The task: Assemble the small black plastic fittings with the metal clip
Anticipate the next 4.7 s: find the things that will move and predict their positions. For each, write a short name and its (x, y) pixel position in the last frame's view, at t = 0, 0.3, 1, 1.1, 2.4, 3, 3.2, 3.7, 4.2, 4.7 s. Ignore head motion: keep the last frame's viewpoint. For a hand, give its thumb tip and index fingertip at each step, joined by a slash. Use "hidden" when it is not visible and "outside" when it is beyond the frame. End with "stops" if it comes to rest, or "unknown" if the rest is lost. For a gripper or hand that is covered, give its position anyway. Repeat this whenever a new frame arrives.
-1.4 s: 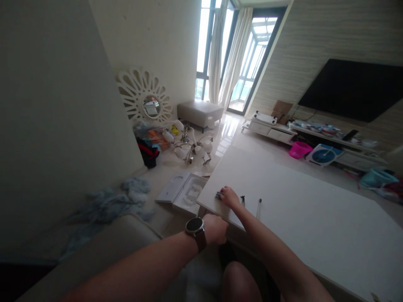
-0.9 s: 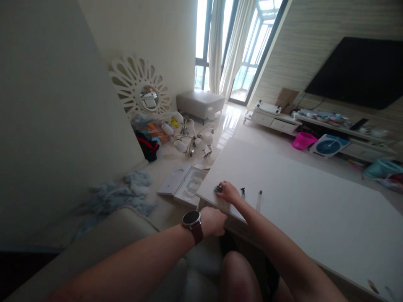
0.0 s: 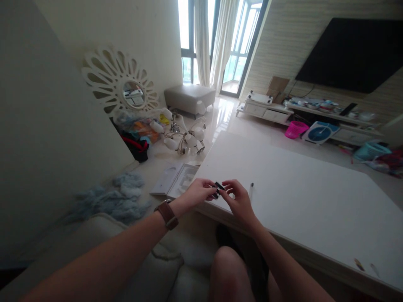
clear tray of black razor cartridges: (217, 190) (215, 191) (216, 199) (216, 199) (216, 197) (214, 196) (216, 192) (211, 187) (208, 186) (208, 186)
black razor cartridge: (219, 185) (218, 188) (216, 193) (216, 193) (218, 190) (221, 187) (223, 186) (234, 187) (243, 188) outside
left hand: (220, 190)/(220, 191) (218, 196)/(218, 188) (219, 198)/(220, 195) (219, 198)/(220, 194) (218, 196)/(218, 192) (214, 193)/(216, 186) (216, 196)/(213, 183) (210, 225)/(210, 216) (208, 219)/(207, 213) (206, 196)/(209, 193)
right hand: (221, 191)/(222, 185) (219, 195)/(217, 188) (222, 194)/(219, 193) (222, 194)/(219, 192) (223, 192)/(221, 193) (220, 191)/(219, 195) (223, 186)/(222, 190) (215, 182)/(216, 183) (242, 190)/(239, 192) outside

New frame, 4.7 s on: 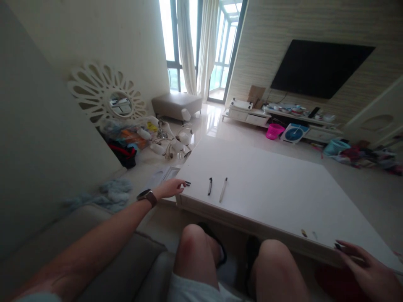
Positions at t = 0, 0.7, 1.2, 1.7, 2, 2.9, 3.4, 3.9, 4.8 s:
black razor cartridge: (339, 246) (283, 191) (291, 189) (286, 184) (281, 180) (280, 183) (275, 178) (280, 182) (274, 179)
black and silver razor handle: (210, 186) (211, 184) (242, 182) (272, 193) (266, 186) (277, 188) (274, 182) stops
left hand: (181, 190)/(185, 189) (211, 185)/(207, 185) (241, 184)/(238, 187) (273, 193)/(271, 194) (269, 188)/(265, 186) (280, 186)/(278, 194) (274, 181)/(274, 189) stops
right hand: (338, 253)/(338, 246) (285, 192)/(286, 193) (291, 190)/(290, 190) (287, 187)/(289, 185) (280, 182)/(279, 178) (283, 184)/(284, 184) (278, 180)/(280, 180) stops

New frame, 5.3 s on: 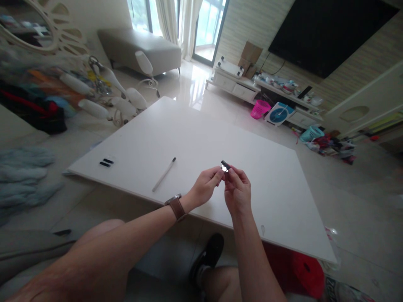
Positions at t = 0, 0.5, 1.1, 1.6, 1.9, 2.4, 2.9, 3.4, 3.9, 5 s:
black razor cartridge: (225, 164) (225, 166) (224, 165) (226, 167) (223, 168) (225, 169) (225, 168) (221, 168) (213, 165) (207, 171)
black and silver razor handle: (223, 171) (223, 171) (222, 171) (222, 172) (220, 173) (222, 174) (222, 172) (217, 174) (211, 182) (206, 181)
left hand: (224, 170)/(222, 182) (224, 170)/(223, 182) (224, 170)/(223, 181) (223, 174)/(222, 181) (223, 175)/(221, 182) (226, 175)/(222, 182) (226, 175)/(221, 181) (222, 175)/(221, 181) (210, 157)/(203, 180) (211, 168)/(199, 183)
right hand: (230, 170)/(232, 168) (232, 170)/(232, 170) (229, 173)/(230, 169) (225, 175)/(229, 171) (224, 177)/(228, 174) (229, 176)/(230, 174) (231, 173)/(228, 167) (223, 175)/(221, 168) (234, 174)/(234, 161) (213, 179)/(219, 161)

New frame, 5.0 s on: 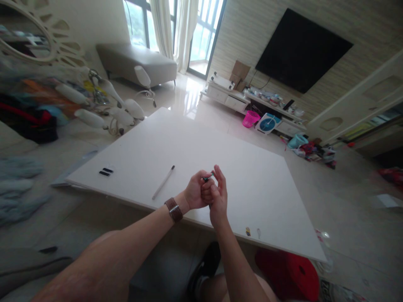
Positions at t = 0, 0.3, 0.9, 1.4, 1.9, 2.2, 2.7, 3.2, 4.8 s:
black razor cartridge: (208, 177) (210, 171) (211, 179) (209, 171) (209, 174) (210, 174) (216, 173) (215, 177) (227, 168)
black and silver razor handle: (207, 186) (208, 179) (210, 195) (209, 186) (208, 189) (208, 190) (214, 188) (213, 191) (219, 184)
left hand: (211, 174)/(201, 188) (213, 169)/(203, 182) (213, 175)/(201, 188) (212, 169)/(201, 182) (211, 171)/(200, 184) (213, 172)/(202, 184) (219, 171)/(209, 182) (219, 174)/(208, 187) (227, 171)/(226, 182)
right hand: (214, 184)/(218, 168) (213, 176)/(211, 166) (211, 183)/(208, 185) (210, 175)/(207, 178) (208, 176)/(206, 181) (206, 177)/(206, 180) (211, 175)/(211, 177) (210, 180)/(210, 181) (233, 168)/(220, 168)

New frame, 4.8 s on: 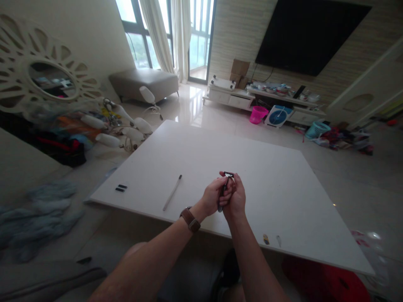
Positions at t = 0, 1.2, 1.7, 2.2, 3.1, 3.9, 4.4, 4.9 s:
right hand: (236, 173)/(223, 174) (245, 177)/(236, 174) (236, 177)/(231, 175) (233, 179)/(228, 179) (235, 178)/(224, 178) (238, 179)/(229, 178) stops

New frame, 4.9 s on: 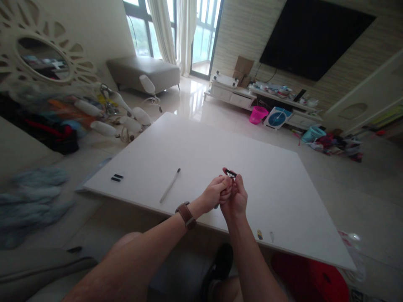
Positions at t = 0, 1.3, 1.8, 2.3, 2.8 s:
right hand: (238, 174)/(230, 175) (239, 175)/(232, 176) (239, 176)/(235, 181) (240, 177)/(238, 185) (237, 180)/(236, 187)

